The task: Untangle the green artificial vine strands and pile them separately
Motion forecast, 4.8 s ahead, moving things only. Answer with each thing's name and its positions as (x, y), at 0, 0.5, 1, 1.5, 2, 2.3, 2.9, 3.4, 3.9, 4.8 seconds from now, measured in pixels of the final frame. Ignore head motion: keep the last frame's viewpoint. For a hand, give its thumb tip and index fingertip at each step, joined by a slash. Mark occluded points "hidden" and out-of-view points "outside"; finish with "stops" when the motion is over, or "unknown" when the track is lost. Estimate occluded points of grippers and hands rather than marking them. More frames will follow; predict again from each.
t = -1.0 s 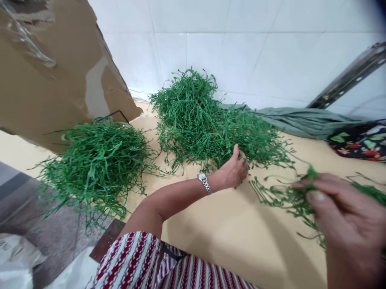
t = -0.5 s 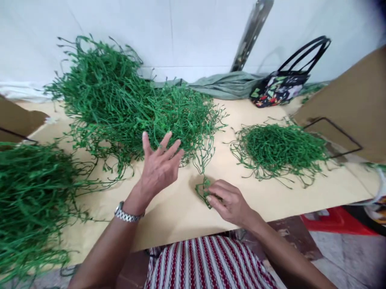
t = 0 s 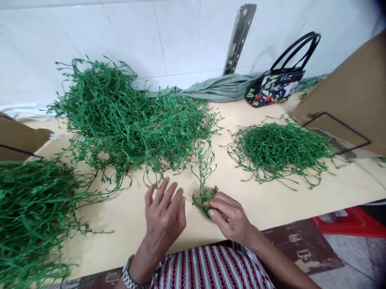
tangled bunch of green vine strands: (204, 191) (202, 195) (206, 201) (206, 195) (209, 202) (208, 204) (208, 205) (202, 203) (207, 206) (203, 210)
left hand: (181, 199)/(185, 192) (198, 186)/(196, 189) (197, 191)/(197, 197) (196, 191)/(195, 196) (197, 196)/(197, 202) (199, 197)/(198, 201) (204, 196)/(204, 188) (195, 187)/(196, 184) (199, 191)/(201, 189) (198, 192)/(199, 189)
right hand: (211, 212)/(204, 207) (202, 226)/(197, 222) (212, 196)/(205, 191) (224, 194)/(217, 192) (225, 181)/(217, 178) (221, 181)/(216, 184) (215, 191)/(214, 194) (216, 199)/(208, 204) (227, 182)/(218, 182) (211, 188)/(203, 190)

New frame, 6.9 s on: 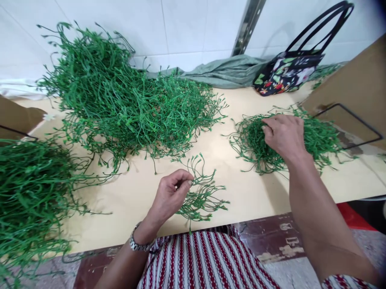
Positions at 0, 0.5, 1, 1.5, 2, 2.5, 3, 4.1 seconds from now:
tangled bunch of green vine strands: (200, 193) (200, 198) (198, 198) (198, 200) (199, 196) (201, 199) (202, 199) (194, 202)
left hand: (189, 183)/(193, 183) (197, 180)/(199, 180) (193, 181)/(195, 182) (195, 183)/(194, 184) (190, 183)/(194, 185) (196, 188)/(200, 180) (194, 191)/(201, 192) (186, 186)/(186, 185)
right hand: (264, 126)/(262, 122) (207, 175)/(202, 180) (205, 174)/(194, 171) (197, 199)/(185, 172) (207, 181)/(202, 176) (203, 180)/(202, 183) (202, 181)/(202, 184) (201, 191)/(194, 162)

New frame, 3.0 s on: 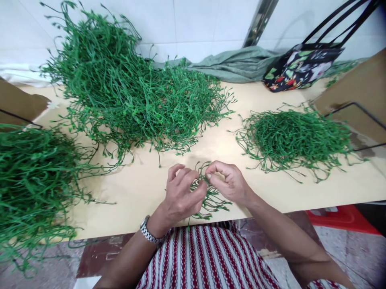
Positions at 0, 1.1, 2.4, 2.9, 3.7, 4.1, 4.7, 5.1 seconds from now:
tangled bunch of green vine strands: (207, 193) (199, 196) (202, 196) (194, 201) (194, 201) (194, 201) (193, 197) (198, 195)
left hand: (200, 185)/(207, 186) (192, 180)/(191, 179) (192, 177)/(192, 176) (184, 168)/(182, 173) (186, 167)/(183, 174) (185, 161)/(181, 168) (188, 140)/(184, 147) (196, 151)/(191, 155)
right hand: (209, 175)/(208, 178) (208, 185)/(202, 155) (200, 177)/(204, 182) (191, 182)/(189, 167) (194, 173)/(192, 174) (188, 173)/(196, 176) (222, 155)/(221, 161) (214, 157)/(209, 157)

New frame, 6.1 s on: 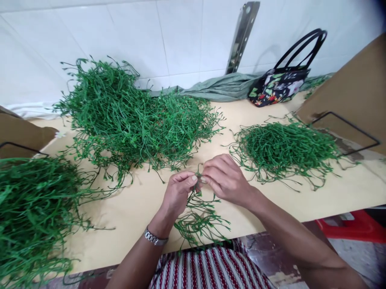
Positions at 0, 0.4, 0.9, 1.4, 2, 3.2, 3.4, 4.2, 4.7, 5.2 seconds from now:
left hand: (200, 179)/(200, 180) (196, 177)/(194, 173) (198, 179)/(195, 178) (197, 180)/(195, 180) (199, 179)/(196, 181) (196, 179)/(194, 179) (200, 181)/(199, 179) (199, 180)/(200, 185) (201, 186)/(203, 186) (193, 178)/(194, 179)
right hand: (205, 177)/(203, 179) (201, 182)/(198, 179) (202, 181)/(202, 185) (205, 183)/(204, 186) (201, 184)/(200, 186) (280, 136)/(291, 130) (225, 167)/(223, 154) (205, 182)/(208, 189) (211, 182)/(208, 183) (214, 185)/(215, 190)

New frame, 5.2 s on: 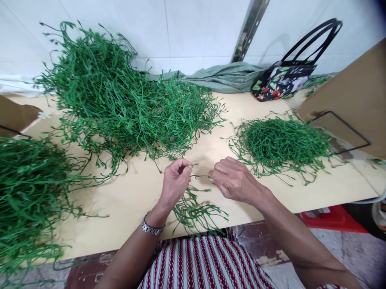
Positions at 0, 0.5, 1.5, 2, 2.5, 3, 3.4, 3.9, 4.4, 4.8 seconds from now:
tangled bunch of green vine strands: (196, 210) (196, 211) (198, 205) (194, 208) (195, 208) (195, 208) (195, 208) (198, 217) (192, 218) (196, 209)
green vine strand: (205, 177) (211, 181) hidden hidden hidden hidden hidden hidden hidden hidden
left hand: (192, 169)/(193, 169) (204, 179)/(205, 175) (199, 171)/(202, 168) (192, 173)/(193, 161) (193, 179)/(191, 178) (192, 181)/(193, 185) (196, 184)/(193, 188) (200, 213)/(184, 215) (190, 212)/(183, 216) (193, 188)/(195, 187)
right hand: (214, 176)/(214, 181) (213, 176)/(216, 183) (279, 136)/(275, 127) (199, 175)/(196, 175) (205, 172)/(199, 174) (196, 181)/(190, 178) (197, 181)/(193, 182) (201, 208)/(197, 213) (216, 201)/(215, 208) (207, 180)/(200, 176)

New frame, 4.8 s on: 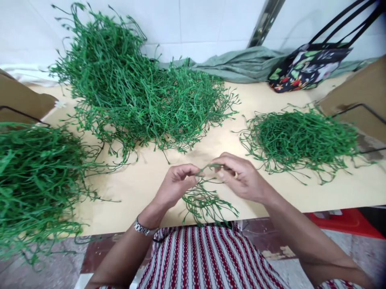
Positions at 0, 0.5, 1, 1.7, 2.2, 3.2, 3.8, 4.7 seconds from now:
green vine strand: (228, 169) (215, 175) (219, 175) hidden hidden (231, 166) hidden hidden
left hand: (202, 179)/(204, 178) (199, 177)/(201, 180) (200, 184)/(203, 181) (203, 185)/(207, 176) (199, 183)/(200, 186) (207, 185)/(203, 192) (202, 175)/(202, 173) (200, 161)/(196, 164)
right hand: (217, 172)/(209, 168) (203, 179)/(199, 177) (208, 182)/(205, 184) (209, 178)/(207, 179) (208, 180)/(204, 180) (227, 164)/(227, 170) (293, 126)/(300, 115) (202, 174)/(199, 177)

